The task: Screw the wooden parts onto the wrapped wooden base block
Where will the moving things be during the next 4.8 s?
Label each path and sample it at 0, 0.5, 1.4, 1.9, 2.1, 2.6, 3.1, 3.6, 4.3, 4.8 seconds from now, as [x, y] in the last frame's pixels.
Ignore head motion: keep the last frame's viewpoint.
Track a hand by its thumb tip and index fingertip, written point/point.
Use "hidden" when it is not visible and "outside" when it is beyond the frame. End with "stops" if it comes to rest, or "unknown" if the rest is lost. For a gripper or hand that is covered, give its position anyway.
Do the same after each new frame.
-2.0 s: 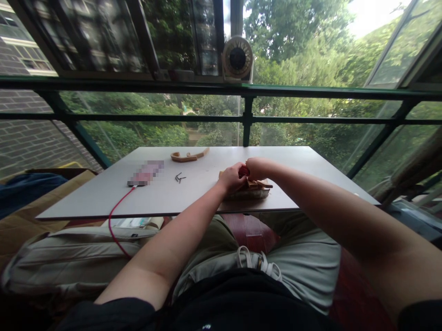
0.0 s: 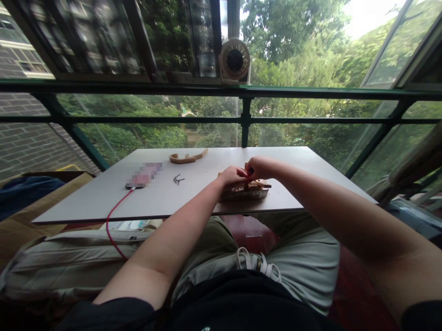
black-handled screwdriver: [251, 171] [251, 172] [253, 156] [252, 158] stops
right hand: [250, 181]/[251, 177] [250, 178]/[251, 177] [251, 151]/[251, 146] [248, 156]/[249, 150] [248, 156]/[248, 150] [252, 159]/[249, 153] [249, 158]/[250, 154] [247, 157]/[250, 156] [246, 158]/[249, 158] [251, 160]/[243, 152]

